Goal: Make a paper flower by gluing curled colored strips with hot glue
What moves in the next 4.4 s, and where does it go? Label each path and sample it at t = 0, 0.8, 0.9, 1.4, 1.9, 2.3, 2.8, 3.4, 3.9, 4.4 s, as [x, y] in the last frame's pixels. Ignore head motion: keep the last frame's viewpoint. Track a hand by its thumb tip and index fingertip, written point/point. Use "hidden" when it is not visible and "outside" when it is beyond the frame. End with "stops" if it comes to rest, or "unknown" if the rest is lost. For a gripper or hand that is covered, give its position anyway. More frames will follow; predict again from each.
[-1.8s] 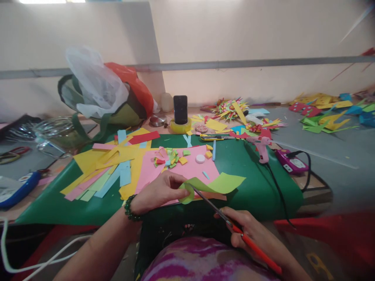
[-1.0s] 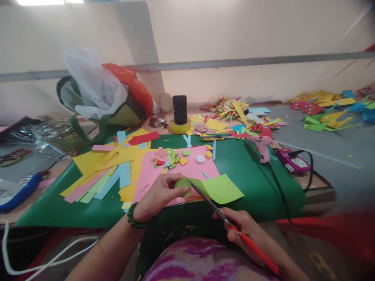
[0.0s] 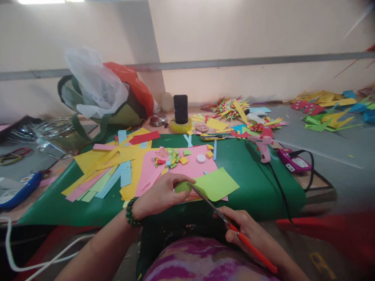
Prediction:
scissors with red and yellow handles: [229, 222] [227, 221] [226, 219] [227, 218] [237, 188] [254, 165] [280, 162] [276, 159] [236, 178] [219, 119]
lime green paper sheet: [216, 184] [212, 183] [212, 183] [211, 182] [213, 165] [224, 145] [239, 175] [223, 193] stops
small lime green paper circle: [183, 188] [182, 186] [183, 185] [186, 185] [178, 168] [167, 155] [164, 155] [189, 164] [212, 173] [184, 136]
left hand: [189, 193]/[198, 186] [194, 188]/[187, 192] [194, 186]/[186, 191] [197, 186]/[188, 191] [186, 168]/[181, 176] [171, 153]/[180, 152] [167, 152]/[173, 151] [203, 192]/[199, 193] [225, 173]/[219, 174] [187, 135]/[181, 139]
right hand: [218, 233]/[219, 229] [218, 232]/[219, 228] [219, 231]/[217, 226] [221, 226]/[217, 225] [231, 194]/[221, 187] [244, 168]/[242, 166] [265, 163]/[261, 155] [277, 161]/[253, 149] [228, 171]/[229, 165] [211, 128]/[210, 118]

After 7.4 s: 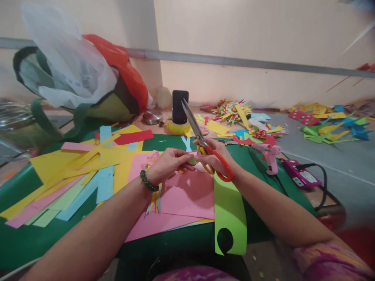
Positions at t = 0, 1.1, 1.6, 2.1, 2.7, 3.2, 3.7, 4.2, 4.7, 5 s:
scissors with red and yellow handles: [204, 144] [206, 143] [209, 140] [214, 138] [210, 141] [206, 160] [206, 163] stops
small lime green paper circle: [192, 160] [193, 157] [193, 156] [181, 148] [176, 144] [157, 133] [155, 134] stops
left hand: [193, 155]/[195, 161] [197, 155]/[194, 162] [199, 156]/[194, 161] [192, 153]/[185, 155] [187, 148]/[180, 152] [166, 137]/[158, 139] [163, 139]/[160, 142] stops
right hand: [192, 158]/[193, 145] [190, 155]/[195, 143] [193, 152]/[198, 141] [199, 146]/[202, 136] [203, 148]/[197, 143] [201, 166]/[201, 171] [198, 174]/[200, 174] [197, 178]/[201, 175] stops

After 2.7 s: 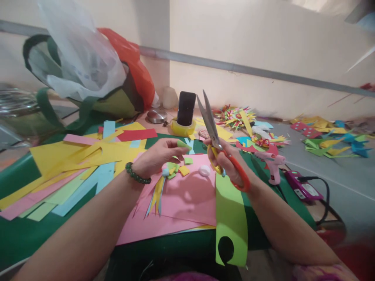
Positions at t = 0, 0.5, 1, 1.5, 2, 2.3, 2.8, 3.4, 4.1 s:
scissors with red and yellow handles: [218, 145] [213, 165] [212, 167] stops
small lime green paper circle: [183, 145] [165, 132] [163, 134] stops
left hand: [194, 151]/[186, 154] [174, 137]/[165, 139] [171, 139]/[168, 142] stops
right hand: [212, 152]/[204, 146] [211, 171]/[206, 175] [206, 178]/[205, 178] [204, 183]/[206, 180] [203, 181]/[205, 179] [204, 181]/[206, 179] [203, 182]/[205, 179] [204, 182]/[206, 179] [207, 182]/[202, 174]

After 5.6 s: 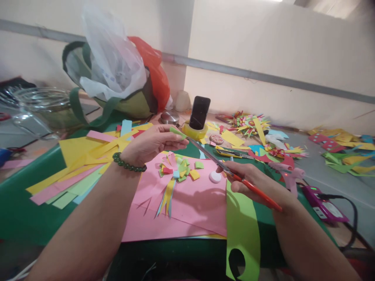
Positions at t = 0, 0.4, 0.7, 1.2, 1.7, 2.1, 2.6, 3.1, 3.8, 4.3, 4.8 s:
left hand: [186, 137]/[181, 138] [188, 135]/[187, 136] [188, 133]/[187, 133] [188, 133]/[187, 132] [189, 132]/[186, 133] [191, 132]/[187, 133] [192, 133]/[187, 134] [192, 132]/[187, 133] [188, 132]/[180, 130] [192, 134]/[181, 133] [193, 136]/[183, 138]
right hand: [229, 186]/[215, 176] [226, 181]/[219, 180] [226, 179]/[217, 176] [225, 181]/[215, 174] [221, 180]/[217, 178] [223, 179]/[219, 179] [220, 180]/[217, 177] [219, 181]/[218, 178] [223, 176]/[215, 171] [226, 179]/[215, 172] [224, 182]/[216, 176]

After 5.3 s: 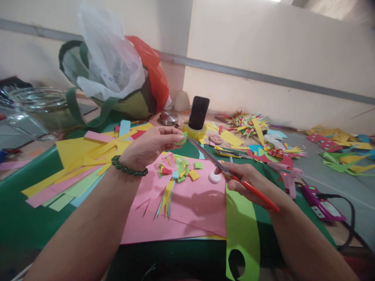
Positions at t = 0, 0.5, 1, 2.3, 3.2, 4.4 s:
left hand: [191, 138]/[181, 139] [189, 140]/[181, 140] [187, 144]/[180, 143] [183, 146]/[179, 146] [184, 147]/[179, 146] [183, 140]/[175, 137]
right hand: [224, 183]/[216, 182] [224, 185]/[217, 183] [219, 189]/[219, 184] [223, 195]/[215, 185] [218, 195]/[220, 187] [226, 194]/[214, 178]

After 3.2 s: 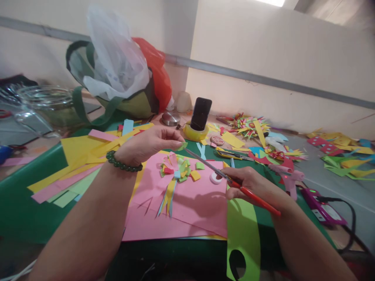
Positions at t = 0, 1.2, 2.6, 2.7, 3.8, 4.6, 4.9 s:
small lime green paper circle: [182, 145] [180, 138] [186, 137] [185, 136] [187, 138] [184, 144] [184, 144]
left hand: [187, 146]/[182, 146] [187, 140]/[179, 137] [192, 139]/[183, 137] [190, 137]/[182, 136] [193, 144]/[184, 144] [190, 150]/[179, 148] [191, 148]/[181, 146]
right hand: [220, 195]/[222, 188] [229, 194]/[216, 178] [225, 183]/[222, 183] [226, 184]/[220, 181] [226, 187]/[220, 184] [226, 192]/[219, 186] [224, 192]/[219, 186]

